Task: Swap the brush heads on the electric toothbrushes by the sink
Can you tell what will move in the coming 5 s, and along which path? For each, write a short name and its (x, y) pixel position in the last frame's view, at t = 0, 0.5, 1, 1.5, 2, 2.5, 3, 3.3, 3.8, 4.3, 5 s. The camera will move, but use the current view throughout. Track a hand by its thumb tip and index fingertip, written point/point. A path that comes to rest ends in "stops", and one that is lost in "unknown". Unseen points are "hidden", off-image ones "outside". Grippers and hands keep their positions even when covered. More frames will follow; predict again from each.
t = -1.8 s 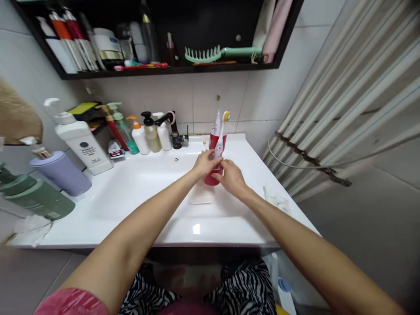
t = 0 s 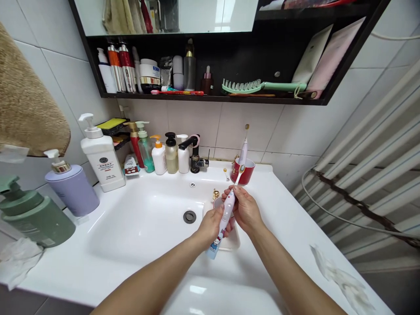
Hello Kitty electric toothbrush handle: (223, 223) (227, 229) (224, 227) (225, 231) (223, 229) (216, 225) (213, 221) (214, 223) (222, 235) (226, 240) (223, 234)
white brush head with yellow bristles: (240, 176) (241, 177) (243, 174) (241, 176) (242, 177) (244, 175) (224, 172) (214, 174) stops
white brush head with tan bristles: (226, 174) (226, 174) (226, 174) (226, 174) (226, 174) (226, 174) (226, 174) (217, 170) (240, 179) (245, 180) (237, 179)
left hand: (224, 203)/(230, 222) (224, 203)/(234, 226) (225, 204)/(233, 224) (223, 205)/(235, 228) (225, 205)/(232, 227) (215, 200)/(225, 219) (208, 195)/(221, 211) (211, 196)/(223, 214) (222, 204)/(233, 225) (225, 208)/(237, 232) (222, 204)/(234, 227)
right hand: (233, 186)/(232, 188) (236, 187)/(235, 189) (238, 186)/(235, 189) (237, 186)/(235, 189) (237, 187)/(234, 188) (238, 183)/(235, 184) (213, 176)/(214, 179) (223, 177)/(222, 175) (238, 183)/(236, 185) (243, 186)/(242, 191) (240, 187)/(234, 189)

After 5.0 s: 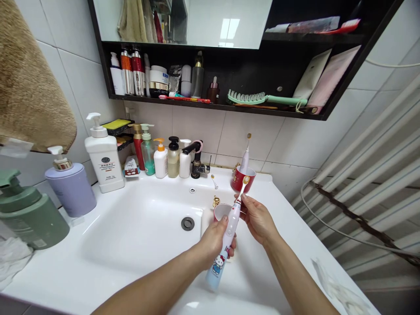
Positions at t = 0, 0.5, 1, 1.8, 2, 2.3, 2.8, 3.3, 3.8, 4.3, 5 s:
Hello Kitty electric toothbrush handle: (225, 243) (224, 244) (225, 240) (233, 208) (231, 207) (234, 207) (282, 183) (277, 173) (274, 171) stops
pink and blue electric toothbrush handle: (245, 161) (245, 161) (245, 161) (245, 161) (245, 161) (245, 161) (245, 161) (245, 161) (247, 181) (231, 205) (236, 225)
red cup with gold ornament: (222, 216) (222, 216) (222, 216) (226, 225) (225, 224) (231, 228) (275, 201) (273, 190) stops
red cup with gold ornament: (242, 179) (242, 179) (242, 179) (242, 179) (242, 179) (242, 179) (242, 179) (242, 179) (245, 200) (227, 225) (224, 219)
white brush head with tan bristles: (243, 186) (243, 185) (244, 185) (245, 176) (238, 178) (241, 175) (293, 153) (285, 149) (280, 148) stops
white brush head with yellow bristles: (249, 141) (249, 141) (249, 141) (249, 141) (249, 141) (249, 141) (249, 141) (249, 141) (252, 154) (239, 174) (253, 175)
left hand: (225, 211)/(236, 236) (224, 211)/(237, 235) (226, 212)/(234, 235) (223, 233)/(226, 223) (223, 234)/(225, 226) (232, 233)/(232, 228) (282, 203)/(278, 199) (273, 186)/(274, 178) (247, 205)/(250, 200) (228, 237)/(233, 233) (237, 212)/(242, 227)
right hand: (243, 194)/(237, 197) (240, 195)/(237, 203) (240, 195)/(235, 203) (234, 202)/(233, 192) (231, 202)/(229, 194) (236, 201)/(234, 193) (283, 178)/(279, 172) (278, 170)/(276, 166) (255, 177)/(258, 170) (232, 197)/(229, 194) (249, 188)/(241, 187)

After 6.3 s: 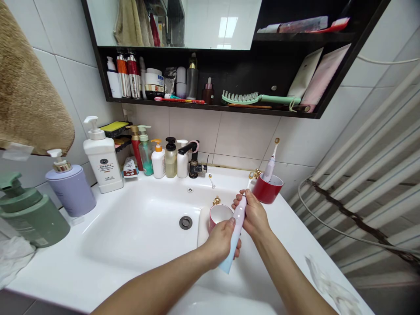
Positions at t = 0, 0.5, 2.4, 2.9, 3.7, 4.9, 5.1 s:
pink and blue electric toothbrush handle: (234, 234) (232, 231) hidden (234, 228) (233, 232) (234, 219) (232, 224)
white brush head with yellow bristles: (211, 180) (211, 180) (242, 182) (259, 185) (254, 182) (255, 181) (252, 179)
white brush head with yellow bristles: (249, 182) (249, 182) (217, 180) stops
right hand: (246, 189)/(243, 193) (245, 188)/(242, 191) (234, 186)/(232, 187) (254, 187)/(254, 192) (250, 188)/(247, 194) (246, 187)/(244, 195) (243, 189)/(238, 197)

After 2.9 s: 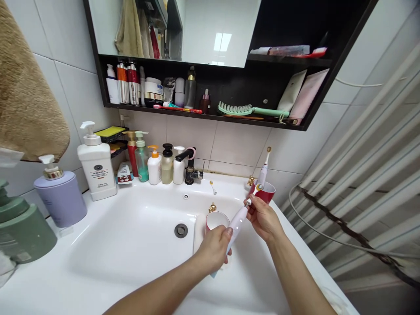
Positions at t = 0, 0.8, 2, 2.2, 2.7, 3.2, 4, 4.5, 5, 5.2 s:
pink and blue electric toothbrush handle: (231, 236) (230, 240) (231, 227) (229, 232) (225, 212) (229, 202) (239, 168) stops
red cup with gold ornament: (217, 224) (217, 224) (217, 224) (217, 224) (220, 233) (223, 220) (236, 187) stops
white brush head with yellow bristles: (254, 192) (249, 190) (250, 189) (247, 187) (244, 176) (237, 174) (244, 150) stops
left hand: (231, 227)/(231, 243) (230, 224)/(232, 242) (230, 223)/(231, 238) (228, 219)/(233, 235) (221, 234)/(220, 224) (225, 223)/(229, 220) (237, 188)/(240, 183) (247, 174)/(229, 150) (222, 154)/(241, 182) (226, 159)/(242, 191)
right hand: (250, 195)/(250, 199) (245, 195)/(243, 201) (242, 195)/(240, 203) (239, 196)/(235, 204) (228, 204)/(227, 204) (228, 200)/(226, 201) (238, 171)/(238, 171) (250, 174)/(262, 153) (278, 165)/(261, 189) (263, 171)/(254, 198)

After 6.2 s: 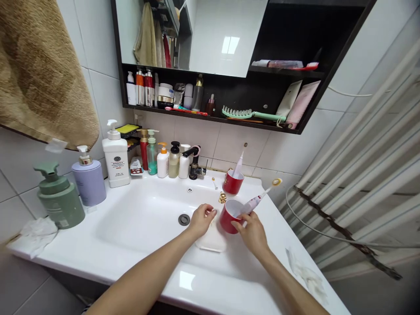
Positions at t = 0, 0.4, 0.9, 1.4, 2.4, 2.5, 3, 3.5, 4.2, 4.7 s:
Hello Kitty electric toothbrush handle: (250, 207) (223, 207) (219, 205) (222, 214) (221, 219) (221, 221) (220, 223) (215, 216) (221, 223) (223, 227)
red cup with gold ornament: (232, 216) (214, 220) (213, 219) (213, 212) stops
white brush head with tan bristles: (271, 186) (237, 187) (230, 180) (238, 173) (238, 180) (239, 180) (239, 181) (212, 180) (209, 182) (209, 182)
white brush head with yellow bristles: (215, 183) (215, 183) (215, 183) (215, 183) (215, 183) (215, 183) (215, 183) (215, 183) (241, 185) (245, 184)
left hand: (215, 211)/(214, 211) (216, 215)/(219, 206) (216, 213)/(220, 206) (218, 200)/(226, 209) (222, 205)/(226, 220) (221, 206)/(226, 221) (218, 205)/(226, 220) (212, 200)/(221, 212) (221, 206)/(227, 222) (223, 207)/(230, 226)
right hand: (235, 220)/(235, 220) (214, 223)/(213, 221) (222, 195)/(223, 193) (234, 184)/(229, 184) (233, 187)/(231, 189) (233, 187)/(231, 189) (234, 188)/(234, 188) (210, 182)/(212, 185) (233, 187)/(232, 187) (239, 189)/(240, 192)

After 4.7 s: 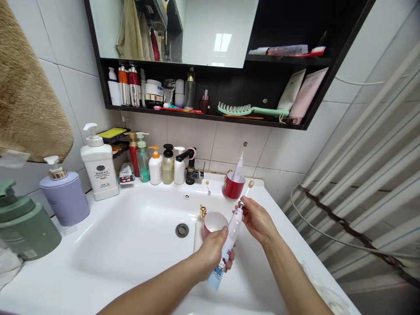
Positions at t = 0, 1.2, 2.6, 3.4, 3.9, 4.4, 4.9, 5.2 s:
Hello Kitty electric toothbrush handle: (226, 248) (224, 243) (223, 213) (228, 215) (269, 183) (261, 176) stops
pink and blue electric toothbrush handle: (238, 170) (238, 170) (238, 170) (238, 170) (238, 170) (238, 170) (236, 193) (224, 212)
red cup with gold ornament: (215, 226) (215, 226) (215, 226) (224, 234) (266, 203) (259, 193) (263, 194) (263, 194)
red cup with gold ornament: (233, 185) (233, 185) (233, 185) (233, 185) (233, 185) (233, 185) (236, 213) (223, 234)
white brush head with yellow bristles: (243, 150) (243, 150) (243, 150) (243, 150) (243, 150) (243, 150) (241, 168) (229, 183)
white brush head with yellow bristles: (248, 190) (244, 190) (248, 174) (232, 183) (277, 155) (266, 154) stops
left hand: (225, 222)/(234, 244) (224, 220)/(231, 240) (214, 210)/(218, 219) (224, 240)/(229, 242) (264, 204)/(268, 205) (252, 190)/(256, 186) (238, 218)/(240, 215) (228, 243)/(231, 239)
right hand: (242, 197)/(243, 201) (238, 198)/(237, 202) (233, 199)/(231, 194) (227, 207)/(225, 199) (270, 181)/(267, 177) (262, 174)/(259, 172) (242, 187)/(243, 181) (227, 203)/(224, 199)

